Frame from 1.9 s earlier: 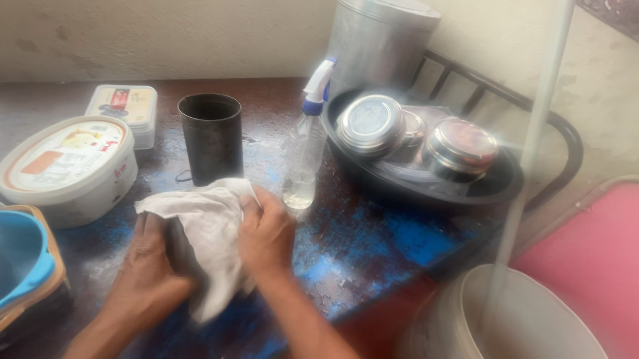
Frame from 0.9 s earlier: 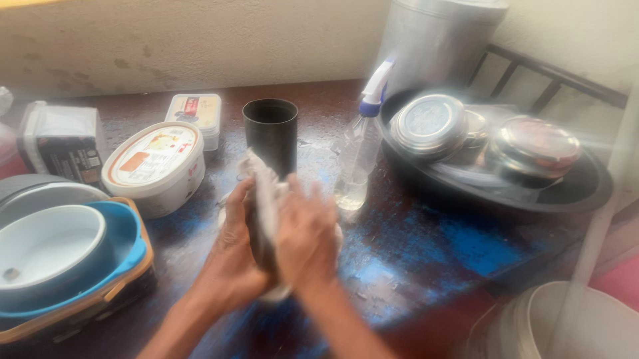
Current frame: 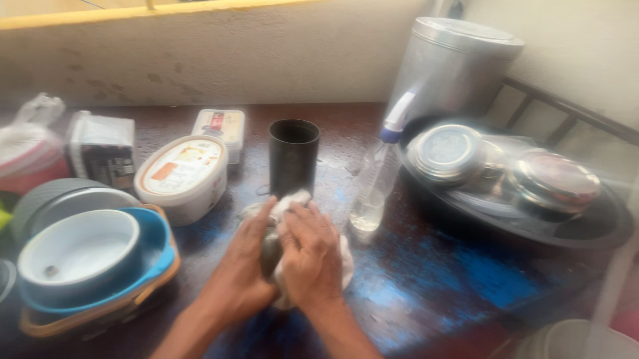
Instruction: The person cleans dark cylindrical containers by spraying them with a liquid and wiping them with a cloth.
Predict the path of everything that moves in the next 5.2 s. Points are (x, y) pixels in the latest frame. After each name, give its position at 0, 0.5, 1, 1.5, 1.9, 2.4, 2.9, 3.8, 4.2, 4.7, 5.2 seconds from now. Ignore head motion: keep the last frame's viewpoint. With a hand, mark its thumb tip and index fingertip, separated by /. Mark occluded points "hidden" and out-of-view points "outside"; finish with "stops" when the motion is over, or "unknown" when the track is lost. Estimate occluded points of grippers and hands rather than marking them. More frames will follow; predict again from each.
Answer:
dark metal cylindrical container: (272, 253) (276, 247) (280, 240) (286, 232) (286, 232) (286, 232) (286, 232) (286, 232) (265, 238) (267, 227) hidden
off-white cloth: (295, 234) (282, 240) (283, 242) (296, 248) (296, 248) (296, 248) (296, 248) (296, 248) (280, 240) (288, 270) (278, 220)
left hand: (279, 280)/(274, 195) (294, 263)/(287, 205) (285, 237)/(290, 215) (192, 211)/(177, 167) (298, 241)/(293, 200) (306, 253)/(308, 210) (262, 238)/(256, 194) (229, 255)/(220, 190) (263, 254)/(254, 219) (289, 256)/(261, 196) (296, 251)/(280, 213)
right hand: (282, 227)/(279, 215) (294, 223)/(297, 201) (308, 213)/(307, 200) (429, 185)/(414, 176) (456, 122)/(448, 116) (402, 102)/(408, 99) (381, 95)/(398, 89) (270, 247)/(306, 188) (280, 230)/(290, 222) (312, 212)/(290, 217) (280, 213)/(285, 190)

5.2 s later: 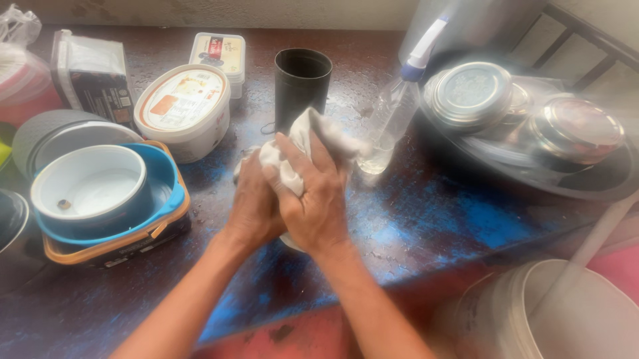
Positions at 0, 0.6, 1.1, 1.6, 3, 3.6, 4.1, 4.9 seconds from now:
dark metal cylindrical container: hidden hidden (290, 186) (280, 181) (280, 178) (286, 187) (289, 186) (294, 188)
off-white cloth: (300, 158) (317, 138) (316, 188) (302, 200) (301, 153) (318, 181) (324, 190) (325, 173)
left hand: (310, 190)/(295, 150) (305, 199)/(309, 160) (301, 212)/(298, 157) (298, 213)/(273, 153) (293, 204)/(288, 150) (299, 213)/(283, 157) (294, 212)/(281, 153) (305, 214)/(283, 165)
right hand: (300, 150)/(303, 126) (292, 188)/(288, 159) (303, 187)/(297, 177) (303, 168)/(303, 151) (304, 145)/(292, 154) (330, 138)/(317, 149) (329, 140)/(323, 140) (347, 152)/(335, 136)

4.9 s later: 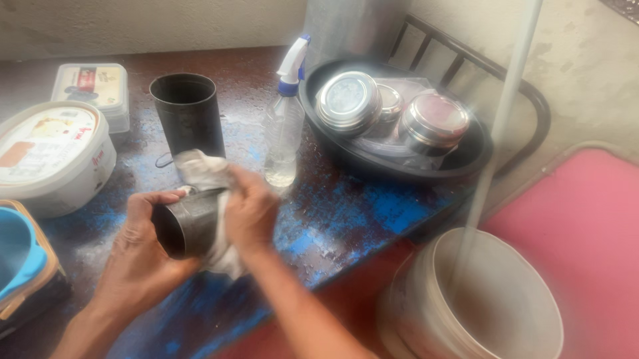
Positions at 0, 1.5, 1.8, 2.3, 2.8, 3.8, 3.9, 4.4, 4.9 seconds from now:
dark metal cylindrical container: (190, 225) (161, 236) (170, 206) (160, 192) (174, 207) (144, 199) (157, 209) (153, 195) (170, 207)
off-white cloth: (216, 204) (187, 224) (218, 226) (203, 250) (212, 260) (179, 229) (201, 210) (198, 241) (223, 218)
left hand: (205, 250)/(171, 204) (190, 247)/(166, 202) (184, 241)/(143, 187) (93, 188)/(135, 188) (156, 225)/(155, 193) (164, 235)/(142, 191) (149, 226)/(137, 181) (160, 227)/(129, 171) (163, 232)/(157, 176)
right hand: (240, 178)/(225, 165) (193, 196)/(179, 175) (247, 173)/(244, 158) (211, 182)/(194, 165) (210, 176)/(221, 165) (195, 182)/(193, 189) (209, 164)/(192, 177) (179, 201)/(186, 197) (216, 181)/(205, 181)

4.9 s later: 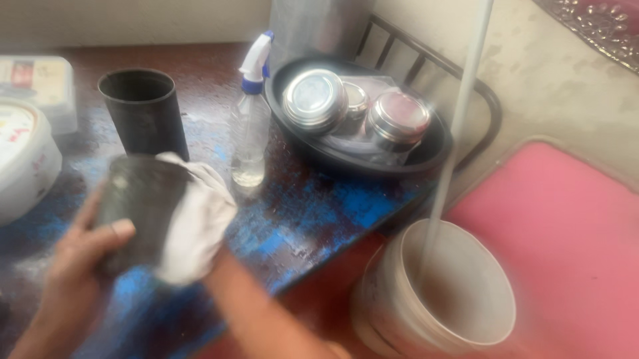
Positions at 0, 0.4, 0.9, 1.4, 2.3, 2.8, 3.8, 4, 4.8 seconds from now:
dark metal cylindrical container: (140, 212) (145, 232) (127, 211) (144, 239) (137, 211) (117, 201) (126, 232) (123, 225) (110, 193)
off-white cloth: (198, 221) (200, 219) (152, 244) (194, 233) (177, 228) (149, 229) (177, 248) (120, 233) (141, 249)
left hand: (132, 239)/(124, 180) (132, 250)/(134, 203) (126, 244)/(101, 184) (130, 252)/(150, 205) (134, 231)/(119, 187) (107, 225)/(125, 194) (113, 197)/(149, 206) (137, 200)/(170, 204) (106, 199)/(126, 185)
right hand: (190, 184)/(178, 184) (191, 172)/(175, 176) (150, 206)/(170, 177) (184, 206)/(157, 189) (184, 196)/(175, 193) (162, 192)/(156, 179) (154, 222)/(151, 191) (128, 229)/(119, 187) (166, 199)/(155, 174)

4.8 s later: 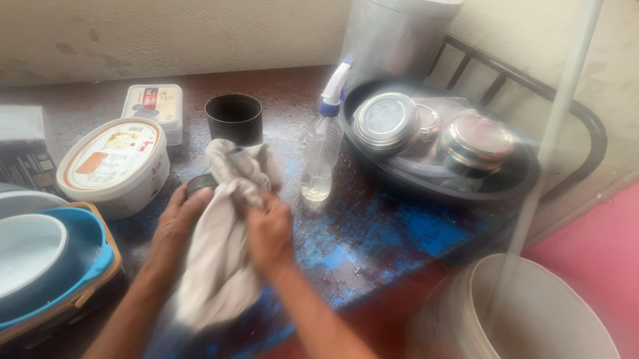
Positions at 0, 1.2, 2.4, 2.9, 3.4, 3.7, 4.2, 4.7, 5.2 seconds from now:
dark metal cylindrical container: (201, 188) hidden (230, 210) (270, 198) (270, 192) (253, 203) (267, 200) (249, 245) (234, 206)
off-white cloth: (222, 239) (205, 233) (186, 175) (229, 200) (239, 220) (210, 219) (232, 219) (202, 223) (193, 209)
left hand: (199, 194)/(212, 183) (249, 253)/(235, 191) (186, 183)/(207, 178) (240, 203)/(215, 160) (225, 205)/(235, 202) (210, 183)/(215, 164) (240, 210)/(226, 185) (213, 202)/(216, 181) (198, 198)/(165, 174)
right hand: (245, 197)/(237, 175) (236, 200)/(242, 181) (208, 242)/(264, 173) (258, 206)/(257, 188) (262, 203)/(253, 192) (250, 213)/(253, 185) (250, 212)/(277, 182) (251, 201)/(223, 208) (213, 216)/(239, 184)

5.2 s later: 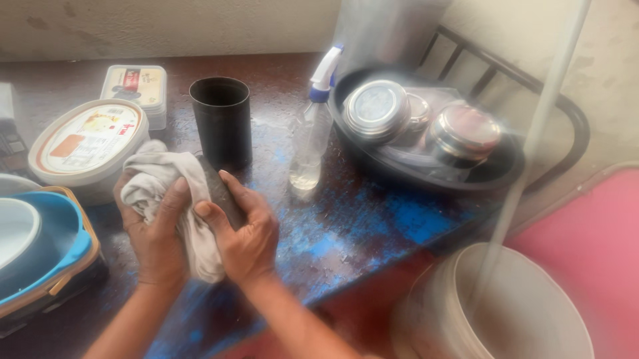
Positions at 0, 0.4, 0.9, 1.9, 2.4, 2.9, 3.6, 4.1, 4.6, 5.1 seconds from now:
dark metal cylindrical container: (220, 197) (211, 199) (233, 229) (237, 167) (221, 171) (205, 197) (184, 189) (222, 198) (218, 193) (196, 190)
off-white cloth: (175, 199) (170, 203) (180, 216) (212, 223) (225, 265) (226, 281) (266, 209) (234, 252) (230, 249) (240, 231)
left hand: (182, 188)/(146, 164) (143, 168)/(182, 156) (160, 177)/(194, 176) (199, 214)/(187, 181) (197, 203)/(217, 175) (161, 176)/(185, 160) (134, 165)/(163, 156) (194, 181)/(216, 163) (187, 182)/(165, 145) (183, 180)/(187, 147)
right hand: (197, 207)/(226, 174) (224, 196)/(222, 174) (239, 181)/(191, 194) (208, 205)/(257, 153) (200, 206)/(279, 147) (180, 232)/(255, 154) (292, 195)/(276, 195) (231, 211)/(215, 198) (222, 206)/(210, 202) (281, 180)/(208, 191)

